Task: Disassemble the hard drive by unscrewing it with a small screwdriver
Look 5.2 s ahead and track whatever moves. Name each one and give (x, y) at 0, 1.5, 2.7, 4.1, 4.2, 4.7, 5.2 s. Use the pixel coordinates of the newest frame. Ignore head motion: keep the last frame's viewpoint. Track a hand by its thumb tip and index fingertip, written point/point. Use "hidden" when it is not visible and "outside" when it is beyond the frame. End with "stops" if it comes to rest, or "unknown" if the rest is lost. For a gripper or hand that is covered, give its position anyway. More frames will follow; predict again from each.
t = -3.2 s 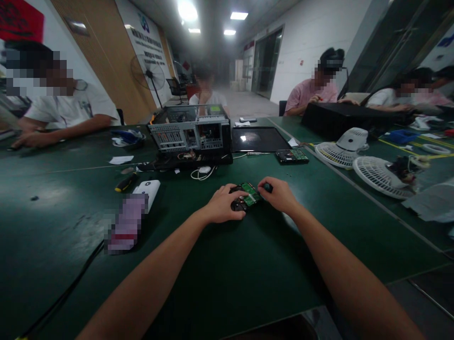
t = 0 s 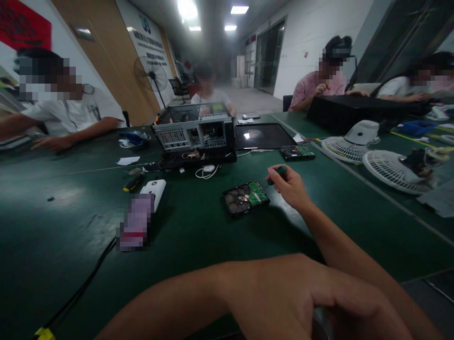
right hand: (270, 171)/(270, 172) (283, 165)/(273, 167) (279, 169)/(272, 172) (278, 168)/(274, 167) (281, 166)/(276, 166) (277, 169)/(271, 165) (285, 164)/(275, 165)

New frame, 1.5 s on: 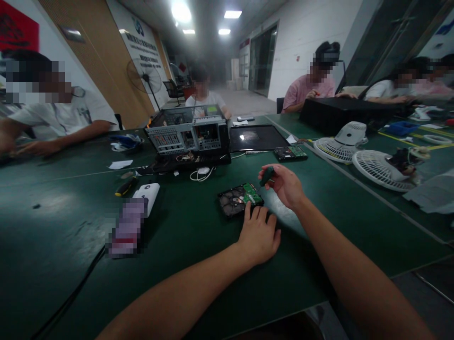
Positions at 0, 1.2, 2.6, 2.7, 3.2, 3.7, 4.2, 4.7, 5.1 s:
left hand: (281, 230)/(275, 219) (282, 228)/(274, 214) (275, 217)/(267, 220) (274, 217)/(266, 220) (269, 213)/(261, 221) (268, 214)/(262, 219) (266, 214)/(264, 214) (262, 213)/(264, 208) (260, 211)/(264, 204)

